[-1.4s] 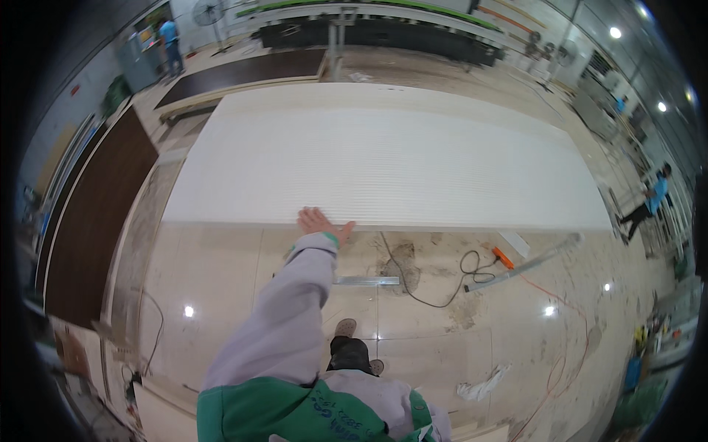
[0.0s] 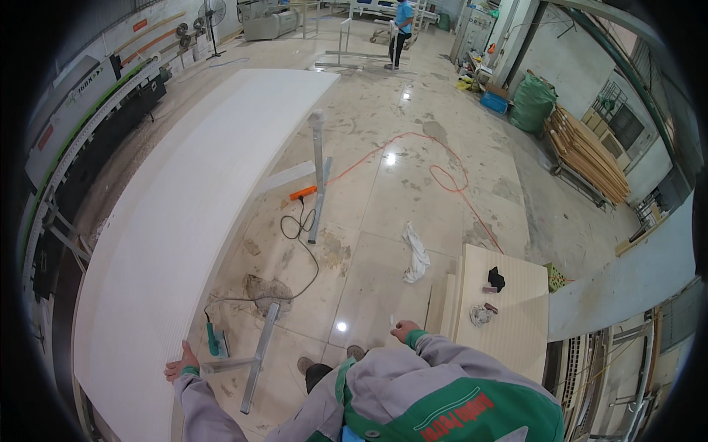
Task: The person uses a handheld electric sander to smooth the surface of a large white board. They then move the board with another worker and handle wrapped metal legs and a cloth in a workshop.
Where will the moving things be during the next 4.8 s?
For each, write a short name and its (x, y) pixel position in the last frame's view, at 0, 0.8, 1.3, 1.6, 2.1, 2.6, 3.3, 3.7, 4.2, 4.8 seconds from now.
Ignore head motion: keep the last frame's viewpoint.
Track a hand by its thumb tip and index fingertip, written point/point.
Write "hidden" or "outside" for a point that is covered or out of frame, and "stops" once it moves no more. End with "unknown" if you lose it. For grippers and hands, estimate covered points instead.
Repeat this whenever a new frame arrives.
large white ribbed board: (177, 215) (177, 215) (177, 215) (177, 215) (177, 215) (177, 215) (127, 348) (136, 335) (137, 337) (128, 349)
left hand: (185, 343)/(165, 367) (187, 346)/(168, 368) (194, 345)/(170, 360) (244, 418)/(229, 411) outside outside (114, 417)/(127, 414) (139, 418)/(130, 407) (135, 419)/(127, 410) (117, 416)/(123, 414)
right hand: (390, 332)/(397, 327) (388, 346)/(396, 342) (366, 350)/(371, 343) (352, 369)/(359, 359) (209, 410)/(220, 407) (180, 408)/(203, 407) outside outside stops

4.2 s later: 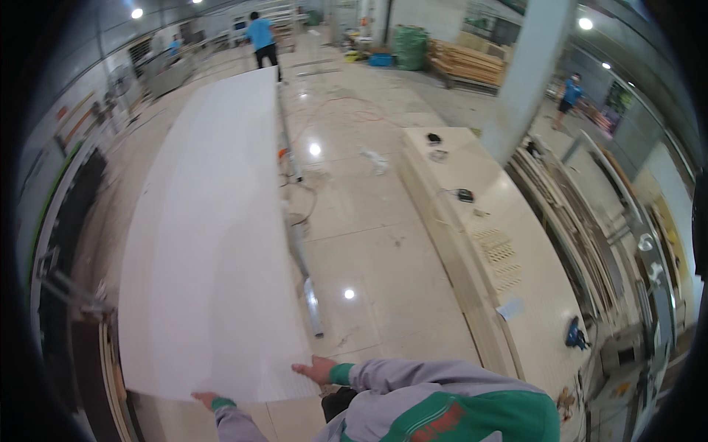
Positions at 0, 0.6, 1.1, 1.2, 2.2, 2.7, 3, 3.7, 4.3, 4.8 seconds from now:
large white ribbed board: (216, 215) (212, 218) (211, 224) (210, 221) (210, 217) (211, 219) (211, 220) (210, 219) (208, 222) (206, 229)
left hand: (216, 396)/(202, 392) (192, 391)/(200, 395) (216, 394)/(207, 398) (217, 400)/(205, 400) (217, 397)/(201, 398) (217, 400)/(203, 397) (206, 392)/(194, 398) (218, 399)/(205, 401) (199, 394)/(202, 403) (194, 395)/(200, 403)

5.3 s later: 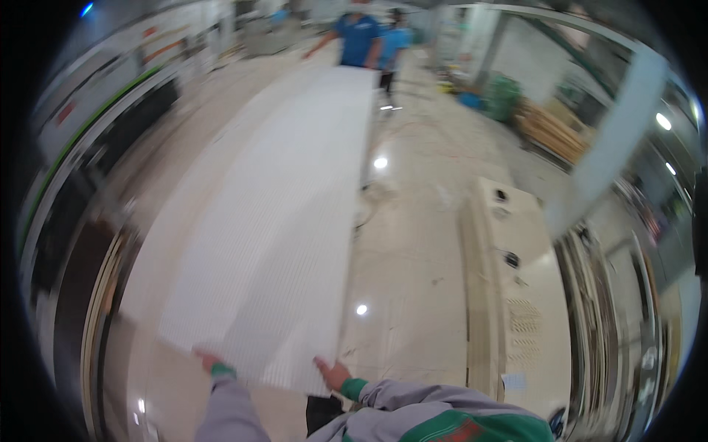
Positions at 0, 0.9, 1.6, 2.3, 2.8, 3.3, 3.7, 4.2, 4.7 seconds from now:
large white ribbed board: (271, 204) (268, 194) (280, 196) (339, 193) (386, 149) (407, 114) (411, 94) (406, 78) (410, 70)
left hand: (223, 347)/(206, 345) (154, 339)/(175, 346) (158, 328)/(173, 322) (255, 350)/(263, 339) (312, 286)/(320, 275) (366, 189)/(366, 197) (388, 144)/(386, 151) (403, 115)/(401, 122) (412, 98)/(410, 105)
right hand: (317, 363)/(326, 365) (339, 312)/(359, 312) (375, 361)/(364, 368) (481, 294)/(469, 299) (494, 221)/(486, 232) (478, 151)/(475, 165) (469, 120)/(466, 129) (454, 98)/(454, 105) (448, 83)/(448, 89)

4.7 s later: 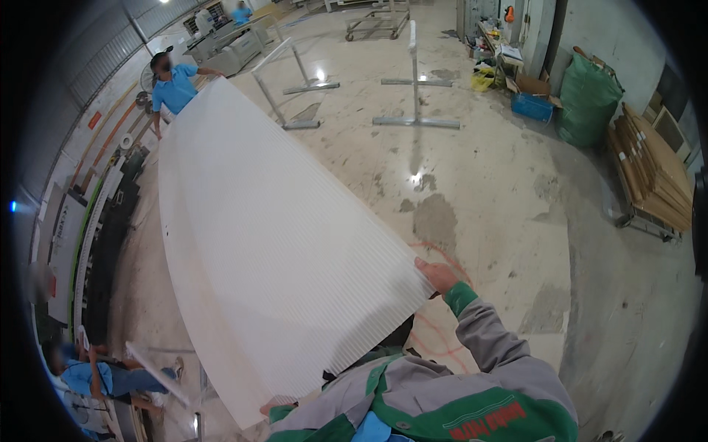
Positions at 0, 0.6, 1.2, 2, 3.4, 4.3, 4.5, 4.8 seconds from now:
large white ribbed board: (265, 243) (318, 146) (353, 87) (380, 38) (391, 39) (390, 42) (383, 38) (383, 38)
left hand: (258, 393)/(273, 381) (357, 249)/(362, 245) (438, 118)/(428, 128) (481, 10)/(476, 12) (469, 46)/(464, 52) (465, 45)/(466, 55) (477, 53)/(477, 61) (514, 104)/(517, 110)
right hand: (417, 257)/(418, 274) (449, 98)/(455, 116) (455, 61)/(458, 74) (459, 44)/(460, 54) (455, 25)/(457, 32) (437, 30)/(432, 27) (450, 39)/(440, 36) (452, 44)/(440, 40)

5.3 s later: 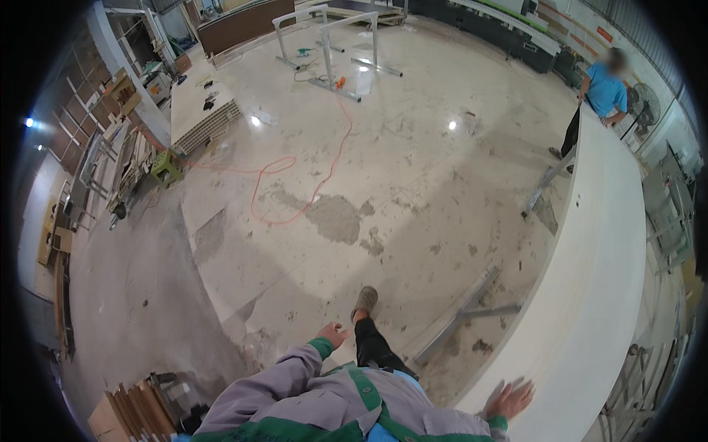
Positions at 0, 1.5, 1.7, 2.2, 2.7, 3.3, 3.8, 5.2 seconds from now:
left hand: (347, 331)/(336, 325) (314, 117)/(310, 126) (311, 111)/(308, 118) (287, 98)/(286, 102) (282, 70)/(280, 76) (292, 88)/(288, 91) (307, 51)/(310, 59) (311, 21)/(313, 23)
right hand: (509, 388)/(531, 382) (418, 139)/(418, 141) (384, 85)/(389, 90) (362, 74)/(367, 78) (351, 61)/(356, 65) (362, 61)/(368, 64) (376, 56)/(384, 60) (370, 12)/(370, 16)

